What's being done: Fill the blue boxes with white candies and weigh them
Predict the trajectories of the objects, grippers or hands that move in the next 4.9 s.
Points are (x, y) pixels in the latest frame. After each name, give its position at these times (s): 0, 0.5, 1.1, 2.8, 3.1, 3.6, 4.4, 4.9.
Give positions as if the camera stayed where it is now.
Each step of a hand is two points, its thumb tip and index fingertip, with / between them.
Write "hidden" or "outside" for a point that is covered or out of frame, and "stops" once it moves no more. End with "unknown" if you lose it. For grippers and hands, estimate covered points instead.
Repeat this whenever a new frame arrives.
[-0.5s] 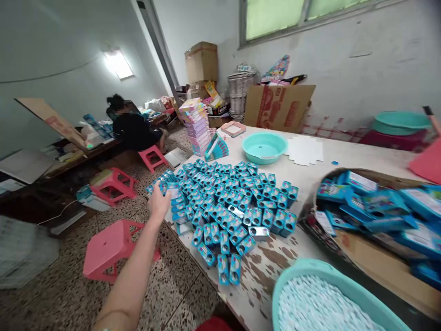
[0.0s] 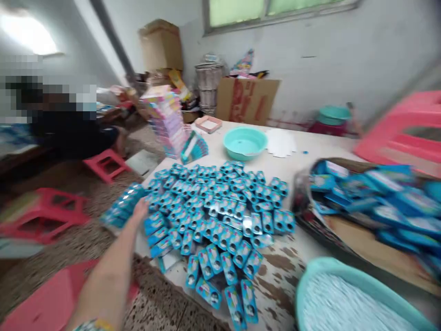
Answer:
blue candy box: hidden hidden (365, 188) outside outside outside outside outside
left hand: (152, 198)/(153, 197) (235, 223)/(234, 213) (339, 303)/(331, 282) unknown

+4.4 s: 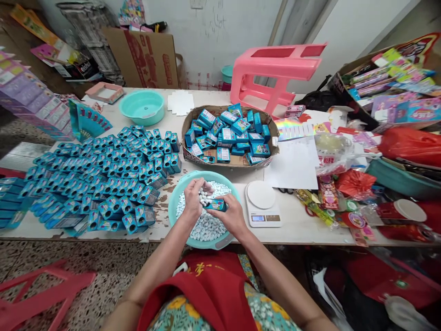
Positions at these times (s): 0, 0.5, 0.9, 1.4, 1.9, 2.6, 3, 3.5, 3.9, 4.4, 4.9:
blue candy box: (216, 204) (215, 201) (216, 199) (228, 199) (219, 207) (219, 203) (219, 202) (218, 198) (224, 193) (251, 185) (272, 187)
blue candy box: (209, 159) (209, 159) (209, 159) (209, 159) (209, 159) (209, 159) (209, 159) (209, 159) (209, 159) (211, 156) (217, 169)
left hand: (204, 178)/(205, 183) (203, 177)/(207, 183) (197, 174)/(202, 181) (211, 196)/(208, 194) (207, 182)/(208, 187) (209, 175)/(211, 185) (211, 172)/(211, 182) (208, 169)/(209, 178) (207, 172)/(207, 178) (216, 158)/(217, 153) unknown
right hand: (209, 208)/(214, 199) (208, 205)/(213, 196) (213, 204)/(218, 192) (225, 201)/(230, 190) (215, 209)/(220, 200) (215, 205)/(220, 194) (215, 200)/(219, 191) (216, 198)/(221, 188) (227, 194)/(231, 183) (257, 183)/(261, 175) (267, 188)/(285, 176)

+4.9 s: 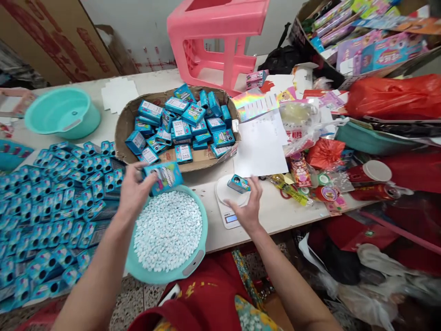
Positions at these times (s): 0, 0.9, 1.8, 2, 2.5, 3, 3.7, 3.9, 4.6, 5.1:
blue candy box: (170, 183) (186, 231) (163, 232) (163, 228) (163, 226) (173, 226) (175, 229) (166, 235) (164, 228) (162, 230)
right hand: (223, 201)/(241, 181) (177, 241)/(185, 226) (155, 242)/(157, 226) (155, 240)/(158, 224) (153, 238)/(156, 224) (163, 238)/(169, 220) (168, 240)/(172, 226) (159, 243)/(160, 231) (155, 239)/(157, 226) (153, 243)/(156, 228)

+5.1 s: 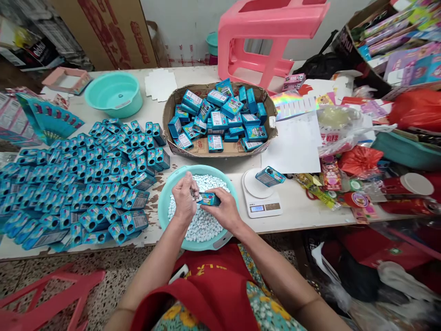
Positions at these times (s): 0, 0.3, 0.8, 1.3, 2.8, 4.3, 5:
blue candy box: (207, 199) (206, 201) (216, 204) (264, 210) (221, 202) (301, 201) (243, 211)
right hand: (202, 206)/(205, 194) (202, 206)/(204, 195) (210, 212)/(215, 198) (260, 217)/(265, 205) (217, 208)/(223, 195) (295, 199)/(305, 199) (241, 213)/(241, 204)

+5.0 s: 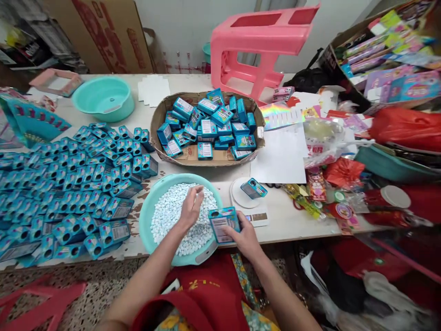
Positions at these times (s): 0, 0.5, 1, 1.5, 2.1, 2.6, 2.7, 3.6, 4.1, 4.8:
blue candy box: (225, 224) (207, 221) (189, 218) (195, 217) (222, 222) (274, 221) (277, 222) (287, 228) stops
left hand: (207, 197)/(209, 192) (184, 198)/(183, 205) (165, 192)/(167, 203) (165, 186)/(169, 193) (179, 189)/(179, 194) (260, 179)/(256, 181) (260, 182)/(256, 180) (228, 186)/(227, 185) (267, 181)/(262, 181) (257, 187)/(254, 184)
right hand: (221, 227)/(224, 217) (202, 232)/(207, 218) (183, 228)/(186, 215) (191, 228)/(196, 214) (223, 231)/(228, 216) (278, 222)/(283, 215) (283, 223)/(288, 216) (293, 229)/(299, 223) (294, 230)/(298, 224) (294, 226)/(298, 221)

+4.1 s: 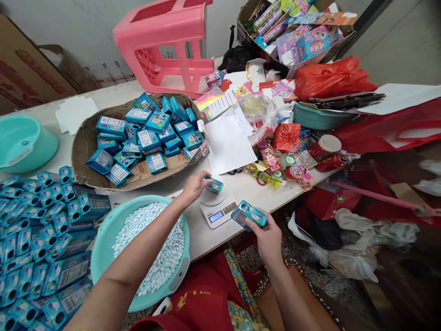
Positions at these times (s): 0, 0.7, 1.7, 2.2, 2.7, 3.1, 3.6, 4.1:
blue candy box: (214, 186) (214, 185) (86, 233) stops
blue candy box: (249, 216) (251, 212) (212, 189) stops
left hand: (213, 180)/(211, 180) (210, 187)/(208, 184) (83, 241)/(80, 246) (159, 204)/(161, 201) (201, 187)/(205, 186) (204, 184)/(211, 184) (184, 188)/(183, 186) (149, 228)/(150, 228)
right hand: (248, 220)/(254, 210) (248, 215)/(255, 206) (227, 200)/(230, 192) (232, 203)/(233, 199) (226, 196)/(227, 191) (234, 195)/(236, 191) (238, 201)/(240, 197) (227, 206)/(234, 196)

